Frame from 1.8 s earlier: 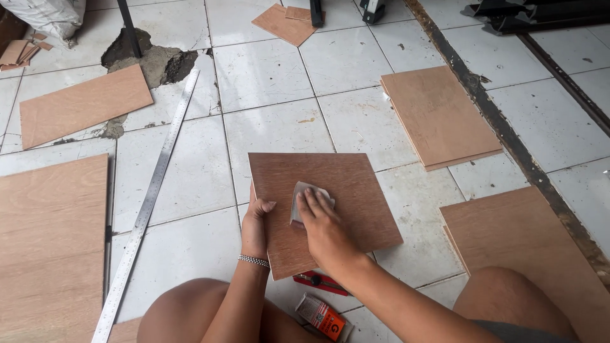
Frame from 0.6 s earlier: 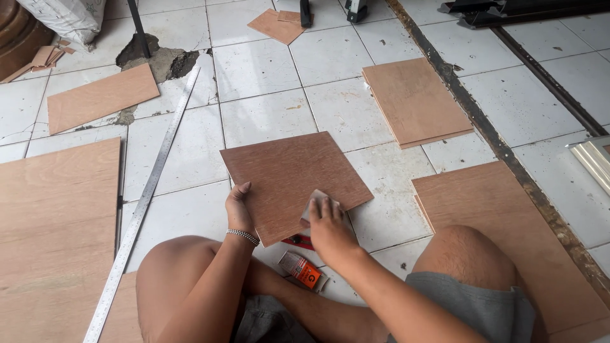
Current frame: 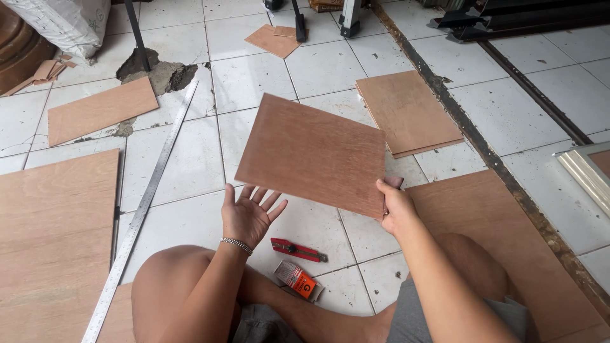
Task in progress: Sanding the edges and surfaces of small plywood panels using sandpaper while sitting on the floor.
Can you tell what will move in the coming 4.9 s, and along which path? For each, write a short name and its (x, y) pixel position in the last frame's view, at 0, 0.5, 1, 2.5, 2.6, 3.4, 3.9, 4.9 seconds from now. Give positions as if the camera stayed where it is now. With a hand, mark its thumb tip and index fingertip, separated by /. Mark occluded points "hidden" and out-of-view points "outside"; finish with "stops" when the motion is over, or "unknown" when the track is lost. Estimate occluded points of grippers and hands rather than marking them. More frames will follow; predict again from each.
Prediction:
small plywood panel: (316, 154) (309, 161) (301, 177) (303, 182) (306, 181) (307, 180) (307, 183) (303, 185)
piece of sandpaper: (394, 184) (322, 234) (370, 176) (360, 196) (369, 196) (300, 216) (303, 214) (341, 198)
left hand: (227, 182)/(258, 177) (272, 195)/(270, 191) (252, 171)/(266, 182) (267, 189)/(265, 192) (270, 189)/(268, 192) (267, 190)/(268, 192) (270, 192)/(267, 190) (271, 187)/(264, 187)
right hand: (377, 176)/(380, 184) (322, 230)/(326, 230) (364, 181)/(371, 171) (352, 199)/(356, 187) (362, 198)/(367, 191) (300, 226)/(293, 203) (303, 221)/(301, 201) (341, 208)/(341, 191)

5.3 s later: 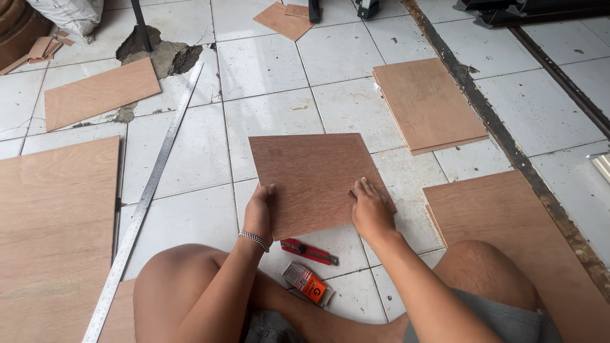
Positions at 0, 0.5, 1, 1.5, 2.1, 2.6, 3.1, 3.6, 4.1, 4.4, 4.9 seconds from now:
small plywood panel: (318, 183) (320, 182) (320, 185) (320, 181) (324, 181) (325, 179) (316, 176) (313, 176) (311, 175) (314, 175) (314, 170)
piece of sandpaper: (356, 194) (338, 191) (306, 200) (298, 205) (310, 199) (323, 178) (369, 180) (371, 172) (363, 160) (298, 177) (305, 151)
left hand: (278, 186)/(267, 178) (279, 186)/(267, 178) (272, 176)/(266, 179) (283, 168)/(276, 178) (292, 168)/(283, 178) (287, 183)/(282, 176) (284, 181)/(276, 168) (276, 173)/(269, 170) (280, 177)/(269, 167) (281, 179)/(281, 171) (283, 176)/(280, 169)
right hand: (359, 204)/(358, 183) (338, 202)/(333, 177) (308, 210)/(298, 190) (293, 219)/(281, 198) (304, 216)/(295, 192) (331, 195)/(322, 167) (366, 194)/(366, 177) (369, 185)/(372, 171) (356, 169)/(365, 159) (292, 198)/(286, 172) (299, 166)/(291, 140)

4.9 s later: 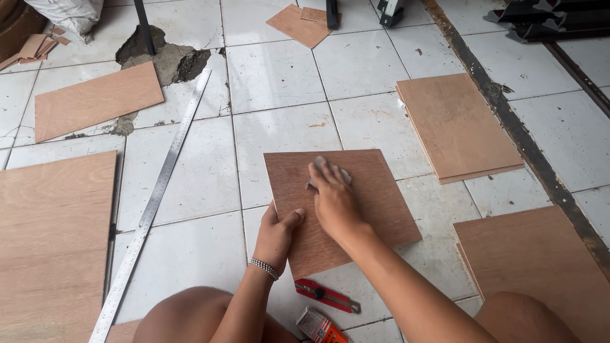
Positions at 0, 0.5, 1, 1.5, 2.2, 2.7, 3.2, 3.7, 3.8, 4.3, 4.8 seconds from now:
small plywood panel: (339, 207) (339, 205) (338, 207) (337, 208) (341, 226) (340, 227) (372, 222) (343, 224) (336, 216) (347, 216) (334, 211)
piece of sandpaper: (326, 178) (363, 162) (362, 169) (378, 160) (322, 259) (337, 242) (445, 215) (404, 194) (348, 217) (355, 216) (418, 218)
left hand: (305, 214)/(300, 203) (305, 209)/(302, 201) (298, 211)/(301, 202) (305, 214)/(301, 208) (279, 228)/(294, 226) (303, 241)/(296, 235) (315, 252)/(334, 242) (297, 230)/(255, 211) (258, 227)/(288, 221) (290, 223)/(293, 225) (266, 220)/(277, 238)
right hand: (319, 195)/(310, 164) (356, 174)/(356, 151) (362, 181)/(356, 156) (371, 170)/(372, 151) (344, 300)/(319, 264) (354, 278)/(339, 248) (472, 232)/(474, 228) (425, 240)/(421, 210) (373, 259)/(356, 225) (379, 254)/(371, 225) (444, 265)/(441, 220)

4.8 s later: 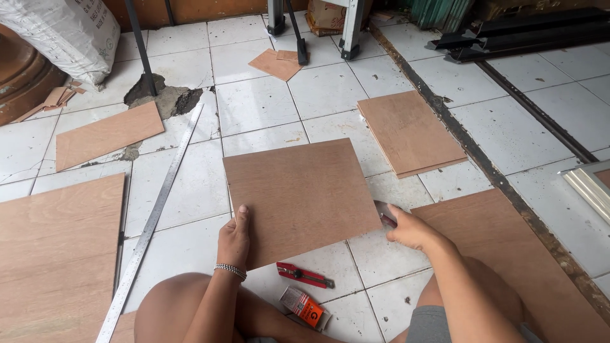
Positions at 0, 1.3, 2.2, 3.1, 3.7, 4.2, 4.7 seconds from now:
small plywood panel: (300, 200) (361, 173) outside (586, 219) (282, 159) (285, 186) (286, 187)
off-white picture frame: hidden hidden hidden outside (342, 180) (296, 205) (292, 198)
left hand: (243, 208)/(254, 226) (304, 220)/(316, 197) outside (517, 248)/(531, 250) (245, 192)/(249, 201) (255, 200)/(252, 209) (255, 205)/(237, 197)
right hand: (395, 240)/(393, 206) (484, 179)/(442, 182) unknown

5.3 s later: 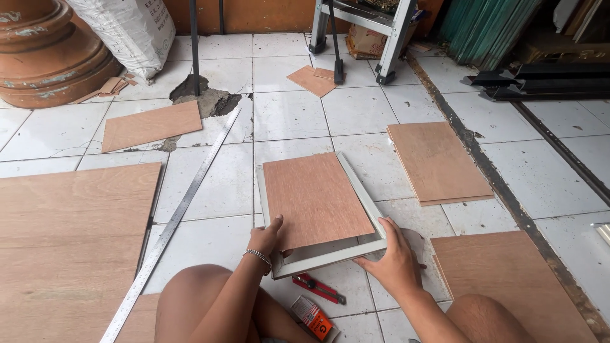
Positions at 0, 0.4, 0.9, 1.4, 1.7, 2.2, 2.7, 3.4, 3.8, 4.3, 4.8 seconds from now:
small plywood panel: (315, 200) (318, 205) (332, 212) (331, 217) (335, 213) (332, 219) (332, 209) (324, 195) (319, 192) (319, 198) (329, 188)
off-white picture frame: (318, 212) (327, 217) (333, 222) (333, 223) (335, 220) (334, 220) (334, 211) (326, 195) (322, 192) (321, 199) (335, 190)
left hand: (279, 217)/(273, 231) (287, 230)/(280, 232) (298, 238)/(286, 234) (301, 247)/(278, 237) (297, 233)/(281, 235) (292, 237)/(290, 237) (296, 216)/(282, 226) (301, 212)/(288, 221) (298, 211)/(285, 220) (289, 212)/(272, 221) (261, 211)/(284, 223)
right hand: (355, 260)/(382, 218) (407, 235)/(397, 222) (378, 243)/(379, 239) (381, 248)/(380, 241) (386, 246)/(383, 241) (382, 244)/(378, 240) (379, 236)/(380, 238) (395, 218)/(391, 228) (399, 222)/(397, 236) (396, 229)/(385, 229) (407, 227)/(395, 225)

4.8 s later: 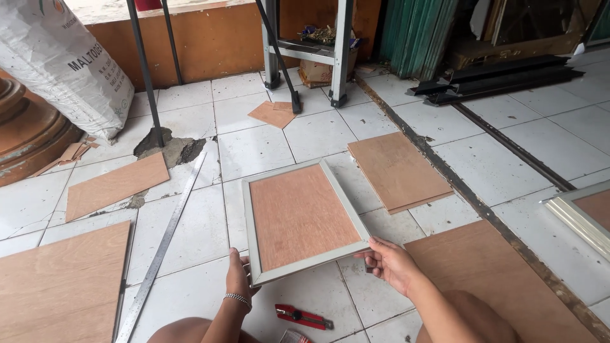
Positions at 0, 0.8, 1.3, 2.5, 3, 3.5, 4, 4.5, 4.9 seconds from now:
small plywood panel: (300, 215) (595, 186) outside outside outside hidden hidden hidden hidden
off-white picture frame: (301, 217) outside outside outside stops
left hand: (230, 251)/(256, 259) (469, 275)/(470, 271) (567, 322)/(574, 330) (432, 250)/(448, 276) (247, 222)/(263, 215) (259, 197)/(274, 193) (264, 197)/(277, 196) (271, 199)/(282, 199) (274, 200)/(287, 197)
right hand: (371, 241)/(361, 241) outside outside (517, 237)/(515, 226) (350, 264)/(349, 257) (379, 206)/(400, 188) (400, 199)/(404, 185) (384, 201)/(400, 182) (396, 188)/(397, 172)

